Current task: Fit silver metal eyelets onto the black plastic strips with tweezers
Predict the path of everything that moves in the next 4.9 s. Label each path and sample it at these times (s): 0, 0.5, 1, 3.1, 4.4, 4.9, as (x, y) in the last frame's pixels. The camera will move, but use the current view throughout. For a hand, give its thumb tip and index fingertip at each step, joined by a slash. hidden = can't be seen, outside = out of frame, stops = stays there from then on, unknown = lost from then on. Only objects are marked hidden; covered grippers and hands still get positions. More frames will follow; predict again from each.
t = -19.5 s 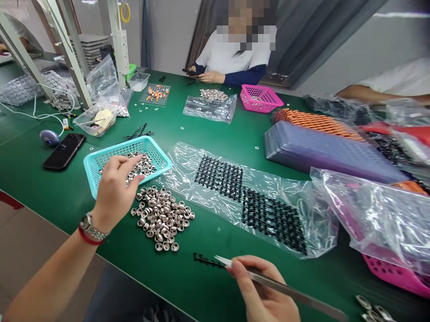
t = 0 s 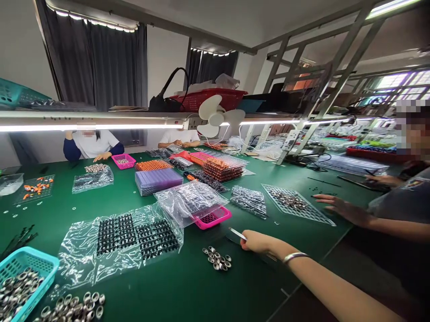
metal tweezers with white tips: (243, 237) (246, 239) hidden hidden outside outside
black plastic strip: (234, 241) (238, 246) (206, 260) (160, 311) hidden (127, 321)
right hand: (234, 247)/(236, 243) (237, 249)/(239, 245) (214, 276)/(211, 280) unknown

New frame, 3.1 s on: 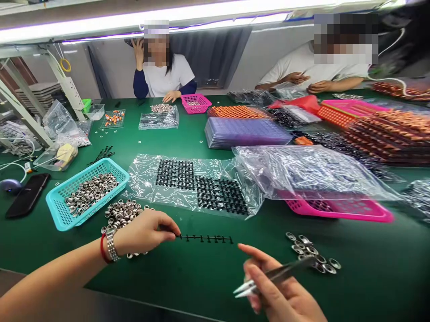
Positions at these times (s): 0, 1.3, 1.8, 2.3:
metal tweezers with white tips: hidden (229, 276) (236, 281) (244, 287)
black plastic strip: (205, 239) hidden (170, 229) (170, 229)
left hand: (172, 236)/(179, 240) (182, 227)/(175, 235) (181, 271)/(176, 270) (184, 269)/(178, 271)

